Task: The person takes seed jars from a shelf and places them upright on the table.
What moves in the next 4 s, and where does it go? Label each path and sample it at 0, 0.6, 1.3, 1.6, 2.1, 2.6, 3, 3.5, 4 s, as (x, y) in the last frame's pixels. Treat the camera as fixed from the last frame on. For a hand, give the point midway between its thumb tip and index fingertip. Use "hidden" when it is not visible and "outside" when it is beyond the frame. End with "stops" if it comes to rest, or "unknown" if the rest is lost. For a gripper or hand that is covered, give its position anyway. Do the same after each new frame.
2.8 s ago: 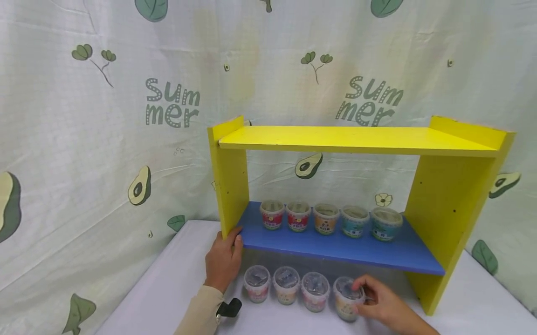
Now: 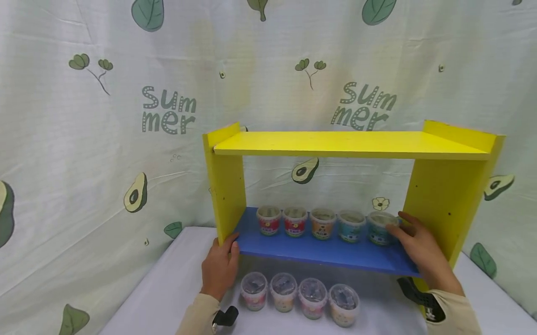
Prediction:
wide seed jar with teal label: (382, 229) (382, 228) (383, 228) (384, 228) (386, 227) (388, 228) (390, 227) (388, 229) (390, 239)
right hand: (401, 219) (393, 220) (391, 221) (396, 221) (398, 221) (399, 221) (401, 220) (402, 224) (405, 232)

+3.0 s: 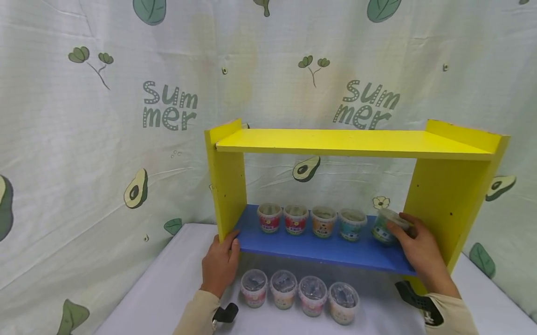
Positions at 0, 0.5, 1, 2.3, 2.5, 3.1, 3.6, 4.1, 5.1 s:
wide seed jar with teal label: (391, 227) (390, 229) (392, 238) (399, 262) (400, 273) (404, 289) (404, 296) (400, 306) (391, 310)
right hand: (403, 220) (404, 224) (406, 232) (414, 256) (415, 265) (413, 277) (415, 286) (411, 295) (400, 304)

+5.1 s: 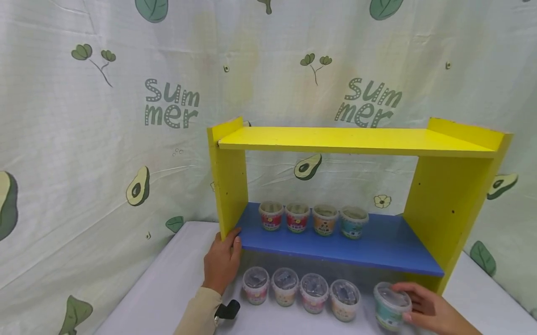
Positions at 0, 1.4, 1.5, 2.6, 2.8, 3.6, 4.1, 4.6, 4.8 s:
wide seed jar with teal label: (392, 307) (378, 304) stops
right hand: (401, 302) (387, 303) (386, 301) (400, 291) (401, 290) (409, 286) (410, 274) (395, 246) (393, 238)

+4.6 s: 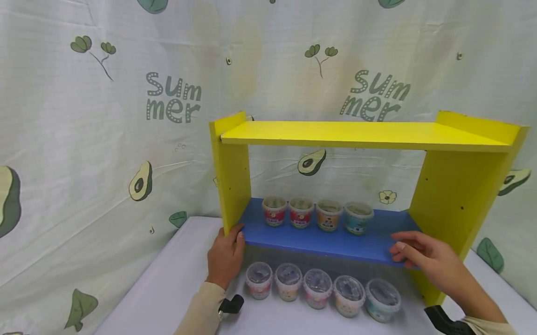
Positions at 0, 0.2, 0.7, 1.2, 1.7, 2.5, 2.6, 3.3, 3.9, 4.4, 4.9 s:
seed jar with light blue label: (358, 219) (358, 219) (358, 219) (358, 219) (358, 219) (358, 220) (358, 219) (361, 221) (366, 221) (369, 223) (372, 228)
right hand: (401, 243) (399, 236) (397, 224) (388, 211) (370, 203) (362, 211) (362, 212) (367, 213) (374, 213) (379, 218) (382, 223)

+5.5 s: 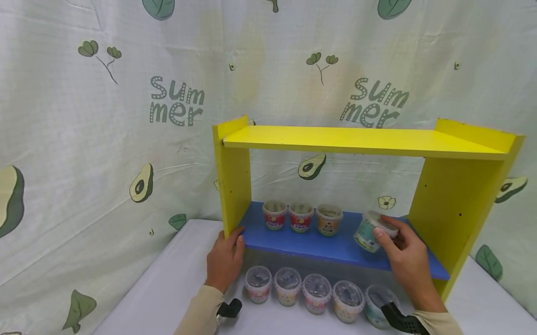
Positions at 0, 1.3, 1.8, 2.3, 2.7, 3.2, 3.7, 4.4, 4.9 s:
seed jar with light blue label: (374, 232) (354, 240) (356, 253) (332, 263) (317, 271) (307, 277) (303, 279) (272, 291) (262, 301)
right hand: (384, 227) (362, 234) (361, 246) (335, 258) (320, 265) (309, 275) (302, 276) (273, 288) (259, 303)

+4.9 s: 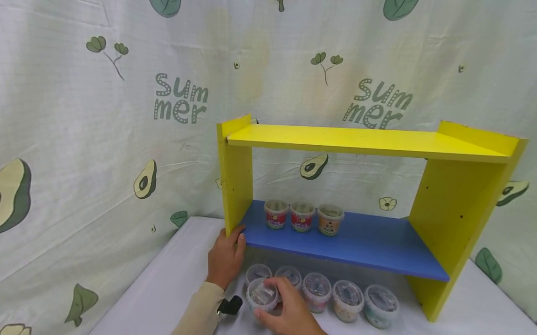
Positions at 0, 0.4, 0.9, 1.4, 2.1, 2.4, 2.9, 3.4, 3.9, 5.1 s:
seed jar with light blue label: (263, 299) (259, 305) (256, 309) stops
right hand: (260, 300) (256, 309) (253, 314) (254, 315) (255, 313) (255, 313) (255, 312) (278, 285) (302, 266) (340, 243)

